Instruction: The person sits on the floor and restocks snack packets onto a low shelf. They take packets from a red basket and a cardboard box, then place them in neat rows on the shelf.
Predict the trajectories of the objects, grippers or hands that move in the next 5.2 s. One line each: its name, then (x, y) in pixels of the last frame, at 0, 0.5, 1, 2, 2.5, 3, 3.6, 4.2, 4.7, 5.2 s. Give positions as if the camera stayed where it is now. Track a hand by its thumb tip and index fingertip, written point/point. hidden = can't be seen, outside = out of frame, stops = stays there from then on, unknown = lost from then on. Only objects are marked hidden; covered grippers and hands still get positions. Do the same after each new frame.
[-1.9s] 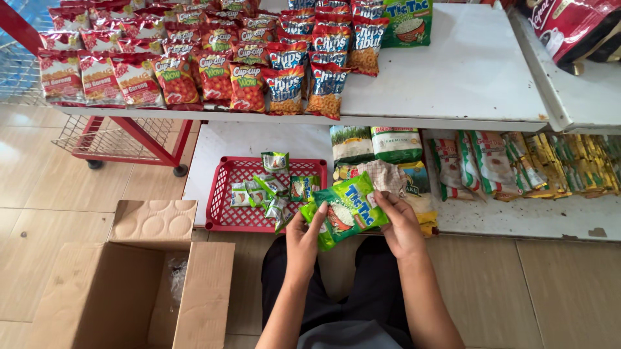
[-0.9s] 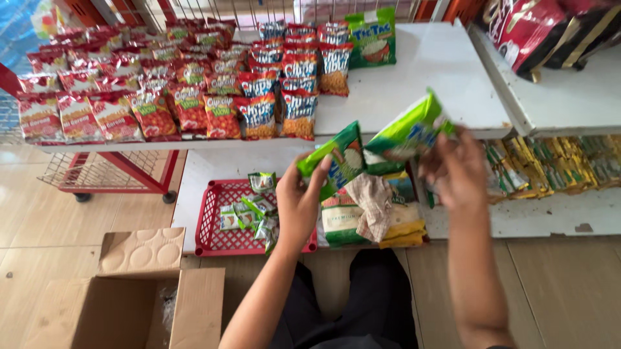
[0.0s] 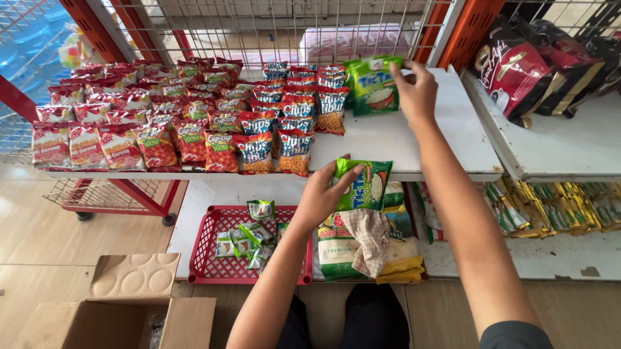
large green Tic Tac snack packet: (362, 184) (362, 183) (361, 183) (379, 99) (376, 103) (375, 111) (371, 110) (368, 122) stops
left hand: (359, 171)/(352, 161) (359, 168)/(352, 161) (355, 165)/(350, 169) (365, 184)/(356, 165) (363, 183)/(355, 164) (362, 182)/(355, 161) (363, 182)/(355, 161) (356, 190)/(350, 164) (270, 273)/(256, 258) (263, 262)/(257, 262)
right hand: (392, 63)/(396, 66) (384, 71)/(392, 71) (412, 57)/(408, 64) (379, 110)/(396, 94) (374, 115)/(396, 93) (375, 113)/(396, 95) (377, 113)/(401, 93) (387, 111)/(416, 91) (331, 212)/(347, 192) (282, 275)/(286, 252)

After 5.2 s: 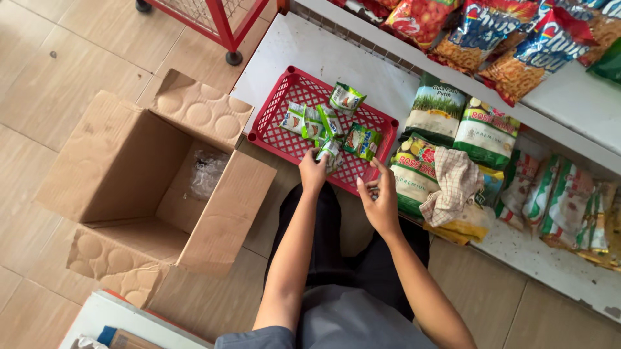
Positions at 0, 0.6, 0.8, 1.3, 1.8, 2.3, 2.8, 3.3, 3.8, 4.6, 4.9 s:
small green Tic Tac snack packet: (329, 153) (357, 185) (367, 202) (368, 206) (367, 200) (394, 200) (390, 205) (397, 207) (426, 221) (431, 221) (426, 224)
small green Tic Tac snack packet: (321, 142) (321, 142) (321, 142) (321, 142) (321, 142) (325, 144) (351, 166) (409, 181) (420, 194) (433, 179) (429, 183)
left hand: (327, 151)/(318, 147) (339, 172)/(345, 171) (351, 180)/(355, 177) (347, 182)/(349, 180) (340, 179)/(342, 179) (324, 138)/(309, 136) (339, 152)/(342, 143) (395, 175)/(404, 164) (411, 170)/(407, 164) (421, 157)/(416, 151) (420, 162)/(414, 157)
right hand: (359, 181)/(373, 160) (361, 194)/(366, 176) (378, 199)/(379, 185) (397, 196)/(391, 198) (389, 201)/(388, 209) (414, 203)/(411, 211) (404, 208)/(407, 203) (419, 200)/(419, 188) (447, 211)/(446, 200) (455, 211)/(454, 199) (447, 203)/(451, 191)

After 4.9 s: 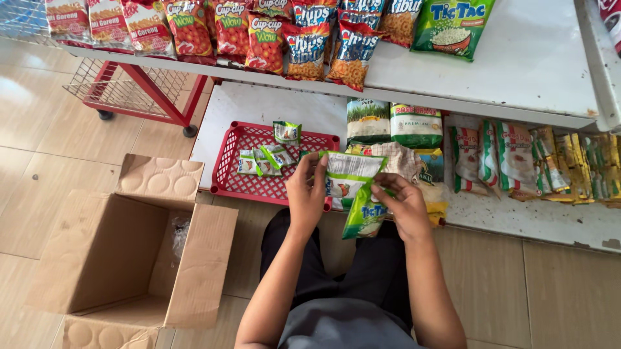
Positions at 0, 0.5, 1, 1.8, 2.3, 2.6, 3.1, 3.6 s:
small green Tic Tac snack packet: (366, 213) (374, 198) (358, 208) (364, 189) (348, 189) (347, 184) (356, 180) (354, 180)
small green Tic Tac snack packet: (349, 176) (354, 170) (334, 179) (332, 169) (314, 173) (311, 170) (322, 164) (321, 164)
left hand: (325, 159)/(323, 157) (316, 162)/(315, 157) (310, 163)/(325, 163) (332, 166)/(341, 161) (327, 167)/(327, 161) (321, 164)/(324, 160) (327, 169)/(328, 160) (329, 166)/(327, 164)
right hand: (374, 189)/(376, 178) (386, 180)/(389, 176) (372, 210)/(357, 196) (363, 168)/(363, 156) (356, 181)/(377, 136) (353, 199)/(370, 158) (363, 189)/(367, 171) (366, 191)/(372, 170)

